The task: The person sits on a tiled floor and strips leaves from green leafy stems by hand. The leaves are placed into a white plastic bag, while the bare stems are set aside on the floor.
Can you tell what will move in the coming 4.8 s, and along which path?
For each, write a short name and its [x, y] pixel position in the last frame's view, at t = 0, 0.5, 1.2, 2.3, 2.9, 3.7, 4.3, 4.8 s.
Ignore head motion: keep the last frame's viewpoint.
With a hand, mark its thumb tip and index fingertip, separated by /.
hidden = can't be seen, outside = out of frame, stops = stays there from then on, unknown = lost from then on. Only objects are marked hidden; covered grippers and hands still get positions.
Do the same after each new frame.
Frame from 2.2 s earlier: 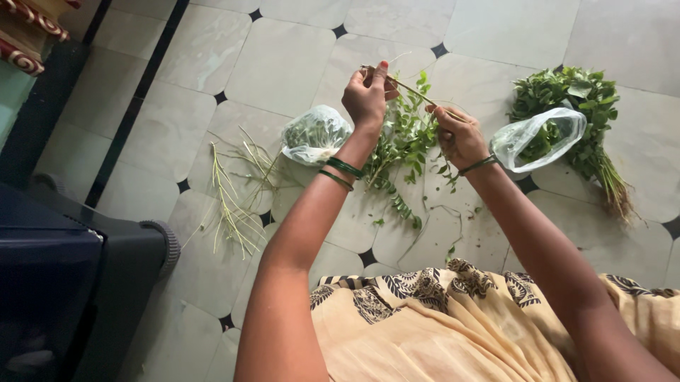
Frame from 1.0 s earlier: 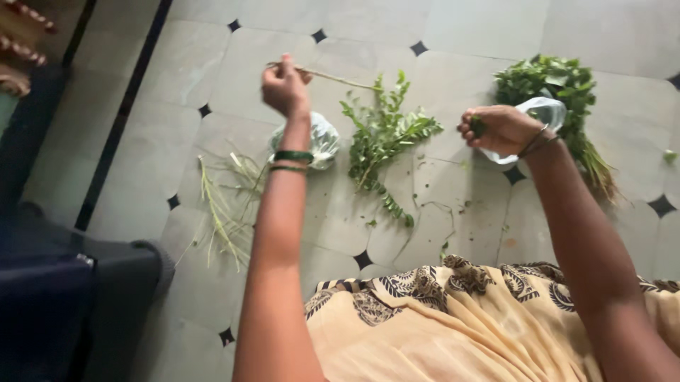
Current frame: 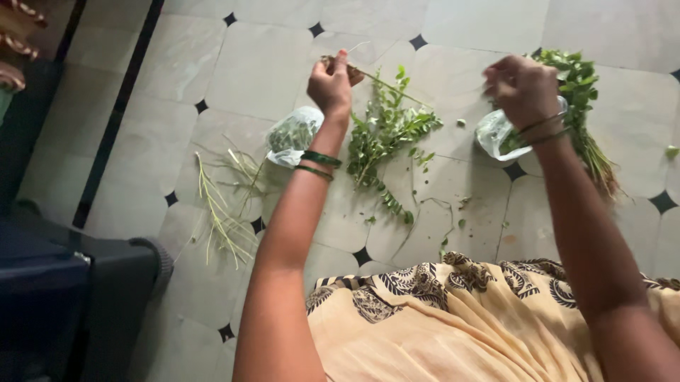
thin stripped curry leaf stem: [380, 83] [393, 91] [229, 118] hidden hidden hidden hidden hidden
leafy curry leaf branch: [385, 133] [385, 133] [385, 133] [394, 100] [419, 116] [399, 101] [430, 104] [463, 128]
left hand: [342, 48]/[345, 62] [362, 62]/[362, 71] [233, 104]/[237, 113] [356, 124]/[351, 126] [393, 53]/[397, 52] [388, 36]/[394, 34] [362, 54]/[367, 44] [415, 67]/[419, 56]
right hand: [487, 82]/[486, 80] [408, 102]/[405, 108] [417, 105]/[419, 120] [437, 96]/[432, 109] [457, 35]/[459, 49] [446, 46]/[458, 58] [501, 111]/[517, 118] [483, 31]/[481, 18]

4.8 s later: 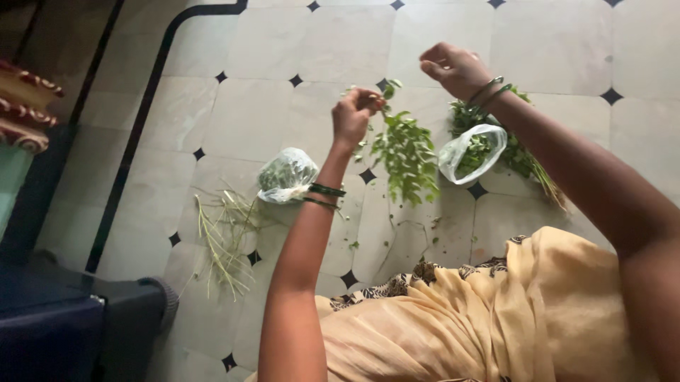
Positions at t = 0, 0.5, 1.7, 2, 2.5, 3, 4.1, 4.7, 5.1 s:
leafy curry leaf branch: [404, 149] [384, 162] [377, 161] [379, 164] [372, 159] [379, 131] [400, 147] [368, 135] [390, 145]
left hand: [375, 103]/[377, 95] [370, 105]/[376, 99] [350, 109]/[365, 95] [363, 104]/[375, 100] [322, 106]/[333, 90] [308, 87]/[309, 79] [373, 82]/[366, 86] [328, 78]/[319, 85] [352, 78]/[347, 85]
right hand: [425, 72]/[423, 62] [387, 109]/[391, 102] [409, 80]/[403, 90] [385, 119]/[390, 130] [391, 120]/[400, 130] [432, 87]/[427, 96] [379, 105]/[381, 98] [416, 87]/[414, 98] [379, 115]/[382, 110]

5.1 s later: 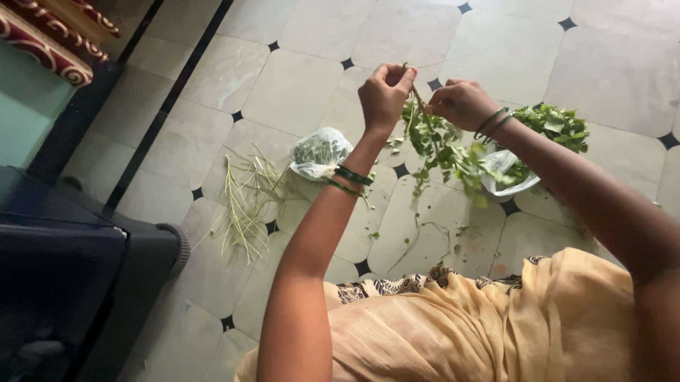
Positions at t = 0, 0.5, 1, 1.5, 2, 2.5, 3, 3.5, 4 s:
leafy curry leaf branch: [438, 140] [387, 130] [430, 128] [433, 143] [375, 118] [423, 121] [438, 133] [452, 149] [438, 139]
left hand: [412, 67]/[404, 73] [337, 78]/[336, 87] [397, 69]/[390, 80] [414, 78]/[404, 90] [333, 73]/[329, 84] [384, 72]/[379, 85] [409, 76]/[401, 89] [443, 73]/[423, 73] [420, 75]/[422, 72]
right hand: [428, 110]/[432, 105] [457, 112]/[463, 119] [438, 96]/[441, 101] [418, 102]/[429, 102] [490, 117]/[498, 128] [507, 149]/[511, 154] [513, 105]/[511, 102] [441, 107]/[446, 101] [443, 110]/[439, 117]

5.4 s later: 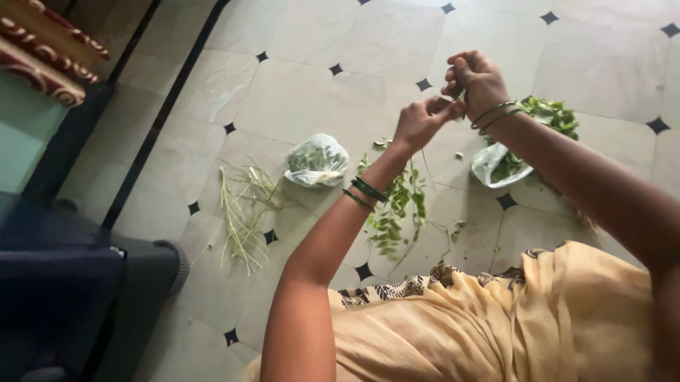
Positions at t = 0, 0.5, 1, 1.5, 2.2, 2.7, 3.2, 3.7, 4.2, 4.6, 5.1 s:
leafy curry leaf branch: [397, 196] [403, 195] [402, 198] [406, 194] [395, 178] [376, 188] [396, 194] [375, 170] [376, 163] [401, 177] [427, 164]
left hand: [455, 106]/[449, 108] [473, 135]/[469, 137] [471, 138]/[466, 136] [474, 129]/[469, 122] [433, 101]/[434, 101] [425, 121]/[421, 120] [449, 121]/[443, 122] [445, 122]/[442, 116] [431, 117]/[430, 118] [415, 78]/[429, 91] [414, 59]/[437, 75]
right hand: [458, 60]/[451, 63] [514, 80]/[508, 83] [507, 123]/[505, 132] [481, 99]/[475, 105] [459, 111]/[459, 126] [503, 151]/[512, 151] [455, 127]/[454, 127] [483, 131]/[484, 137] [488, 142]/[494, 149] [495, 130]/[496, 130] [439, 97]/[427, 113]

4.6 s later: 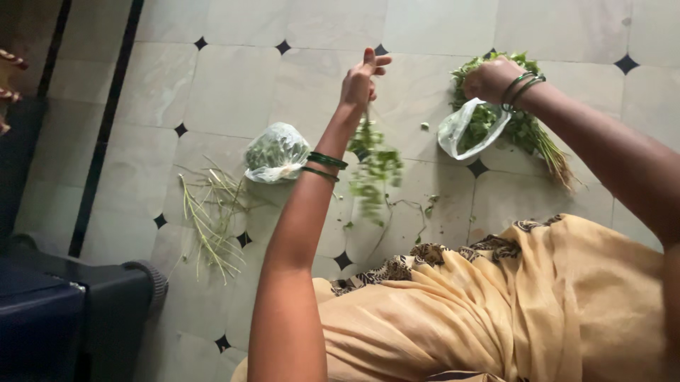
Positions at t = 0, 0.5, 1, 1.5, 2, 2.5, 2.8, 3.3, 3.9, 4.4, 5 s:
leafy curry leaf branch: [372, 159] [395, 143] [386, 125] [382, 129] [361, 117] [366, 123] [390, 131] [364, 115] [349, 101] [381, 100] [391, 118]
left hand: [370, 49]/[388, 62] [364, 30]/[393, 43] [338, 24]/[363, 35] [369, 45]/[368, 47] [313, 53]/[310, 60] [298, 66]/[303, 64] [341, 54]/[340, 64] [297, 68]/[305, 71] [266, 71]/[273, 72] [311, 45]/[312, 64] [345, 50]/[340, 71]
right hand: [464, 94]/[465, 93] [397, 69]/[388, 87] [378, 79]/[389, 74] [369, 71]/[366, 62] [409, 80]/[416, 86] [436, 53]/[432, 62] [369, 92]/[380, 84] [393, 92]/[402, 94] [432, 71]/[454, 86] [392, 71]/[397, 79] [365, 95]/[382, 93]

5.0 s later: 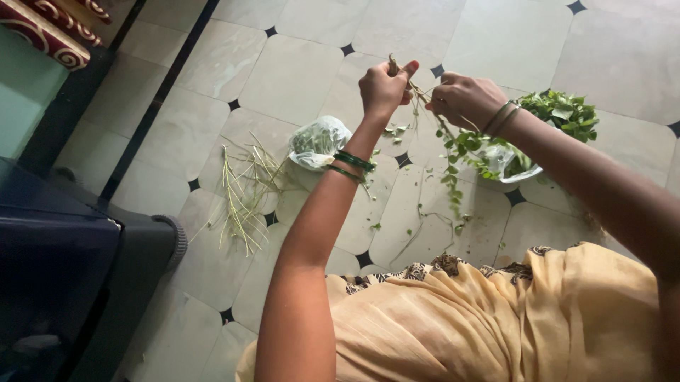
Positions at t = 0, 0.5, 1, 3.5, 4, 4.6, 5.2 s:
leafy curry leaf branch: [446, 133] [452, 140] [439, 117] hidden [334, 83] [342, 84] [343, 86]
left hand: [418, 61]/[407, 79] [410, 69]/[407, 76] [375, 67]/[374, 73] unknown
right hand: [427, 105]/[443, 108] [431, 108]/[436, 106] [489, 114]/[500, 130] [377, 224]/[376, 223] [382, 180]/[379, 177] [369, 177]/[363, 177] [371, 167]/[372, 167]

